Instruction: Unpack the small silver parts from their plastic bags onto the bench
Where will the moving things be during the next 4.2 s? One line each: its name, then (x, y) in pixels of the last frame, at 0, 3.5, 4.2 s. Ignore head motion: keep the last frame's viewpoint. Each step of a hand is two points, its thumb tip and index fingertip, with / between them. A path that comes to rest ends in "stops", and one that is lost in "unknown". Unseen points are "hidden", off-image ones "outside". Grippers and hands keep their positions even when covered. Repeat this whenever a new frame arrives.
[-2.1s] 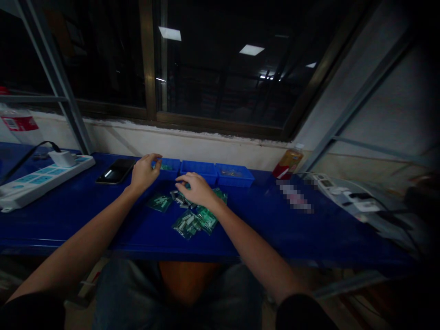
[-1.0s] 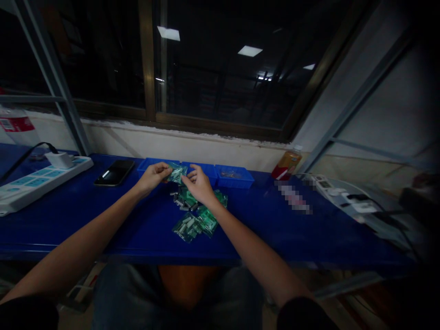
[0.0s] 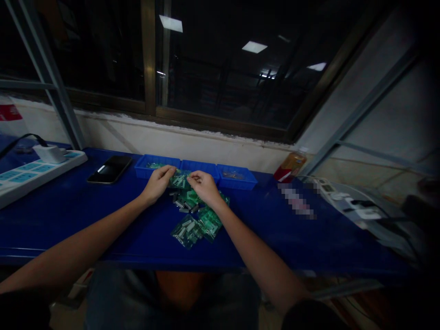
green plastic parts bag: (179, 180) (179, 166) (188, 176)
left hand: (177, 168)/(177, 175) (171, 170)/(171, 168) (177, 174)/(180, 174)
right hand: (188, 178)/(189, 178) (212, 171)/(200, 183) (193, 170)/(192, 170)

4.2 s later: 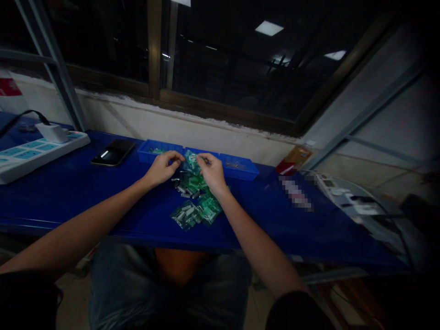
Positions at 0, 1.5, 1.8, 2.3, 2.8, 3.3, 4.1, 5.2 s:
green plastic parts bag: (191, 161) (190, 164) (189, 162) (185, 159) (188, 158) (184, 159) (188, 158) (181, 148)
left hand: (180, 160)/(184, 160) (183, 163)/(181, 161) (178, 150)/(181, 160) (182, 158)/(180, 153) (184, 153)/(179, 159) (184, 158)/(181, 158) (178, 148)/(181, 164) (178, 152)/(174, 156)
right hand: (197, 156)/(195, 156) (203, 166)/(198, 159) (201, 160)/(200, 155) (192, 162)/(195, 157) (194, 160)/(195, 165) (198, 164)/(189, 160) (196, 159)/(197, 163) (195, 163)/(185, 157)

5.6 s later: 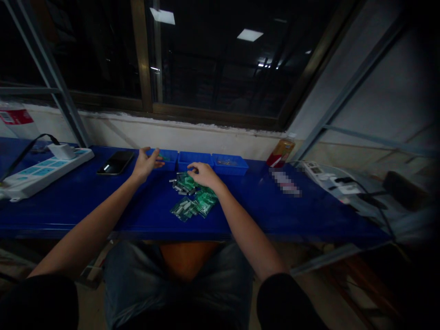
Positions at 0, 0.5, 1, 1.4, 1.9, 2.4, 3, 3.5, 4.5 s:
green plastic parts bag: (186, 180) (185, 172) (180, 167) (182, 168) (182, 168) (181, 169) (182, 164) (184, 171) (181, 163)
left hand: (160, 149)/(152, 147) (174, 160)/(174, 161) (178, 164)/(175, 164) (182, 166)/(179, 168) (180, 165)/(178, 165) (180, 164)/(178, 165) (180, 166)/(179, 165) (182, 169)/(179, 169) (178, 162)/(174, 162)
right hand: (188, 172)/(186, 168) (182, 180)/(179, 158) (187, 166)/(186, 160) (190, 161)/(190, 163) (189, 162)/(189, 162) (182, 165)/(181, 160) (180, 167)/(181, 166) (188, 174)/(183, 168) (186, 167)/(188, 166)

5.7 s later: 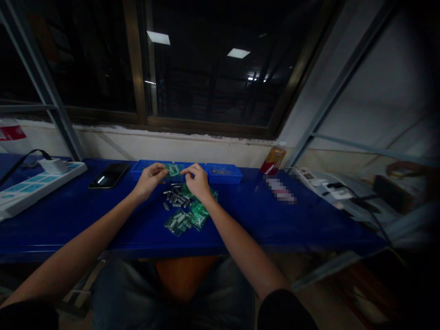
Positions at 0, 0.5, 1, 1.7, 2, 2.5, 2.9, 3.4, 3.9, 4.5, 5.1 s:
green plastic parts bag: (173, 170) (175, 170) (147, 157) (156, 169) (156, 169) (156, 169) hidden hidden hidden hidden hidden
green plastic parts bag: hidden hidden (189, 189) (189, 189) (188, 176) (179, 175) (179, 174) (174, 178) (178, 172) (176, 177) (179, 173)
left hand: (170, 172)/(168, 171) (172, 170)/(176, 177) (152, 164)/(141, 153) (171, 180)/(172, 182) (172, 180)/(172, 183) (176, 180)/(174, 184) (172, 176)/(171, 173) (170, 171)/(171, 178) (173, 178)/(178, 173) (171, 169)/(175, 178) (176, 179)/(180, 176)
right hand: (187, 173)/(179, 175) (182, 173)/(177, 172) (188, 170)/(184, 169) (192, 189)/(193, 184) (189, 176)/(191, 175) (182, 173)/(188, 174) (181, 178)/(182, 178) (183, 178)/(178, 177) (180, 173)/(179, 176) (186, 178)/(176, 174) (183, 168)/(177, 178)

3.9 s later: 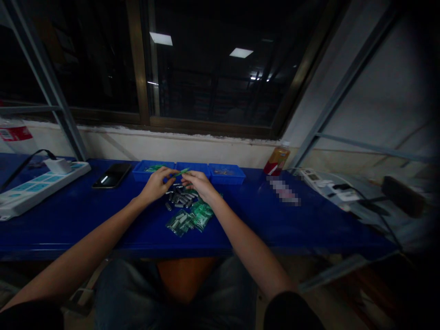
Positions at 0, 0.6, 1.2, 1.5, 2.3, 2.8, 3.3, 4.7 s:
green plastic parts bag: (180, 172) (179, 177) (182, 174) (180, 172) (183, 173) (176, 176) (144, 153) (155, 169)
left hand: (176, 179)/(180, 173) (173, 169)/(177, 178) (178, 179)/(182, 176) (176, 172)/(182, 177) (177, 177)/(182, 174) (173, 169)/(177, 181) (141, 159)/(138, 155) (168, 194)/(169, 192)
right hand: (182, 174)/(181, 176) (188, 178)/(178, 174) (185, 168)/(179, 178) (186, 176)/(179, 174) (188, 168)/(188, 170) (187, 178)/(179, 177) (194, 171)/(189, 166) (183, 189)/(183, 185)

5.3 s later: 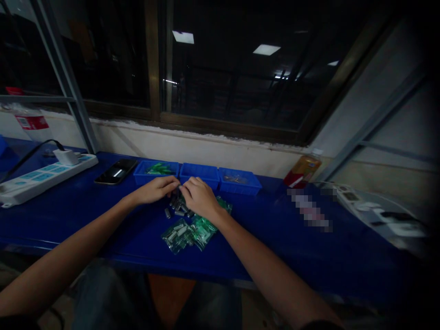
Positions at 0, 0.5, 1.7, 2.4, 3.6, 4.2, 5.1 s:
small silver part: (180, 186) (183, 183) (182, 181) (219, 172) hidden hidden hidden
left hand: (179, 186)/(179, 189) (183, 180)/(178, 191) (183, 184)/(185, 181) (183, 322)/(192, 309) (159, 221)/(170, 237) (185, 189)/(179, 194) (186, 189)/(183, 193)
right hand: (181, 188)/(183, 191) (183, 188)/(182, 182) (185, 181)/(186, 188) (215, 171)/(217, 174) (169, 204)/(166, 192) (182, 192)/(182, 182) (186, 193)/(182, 182)

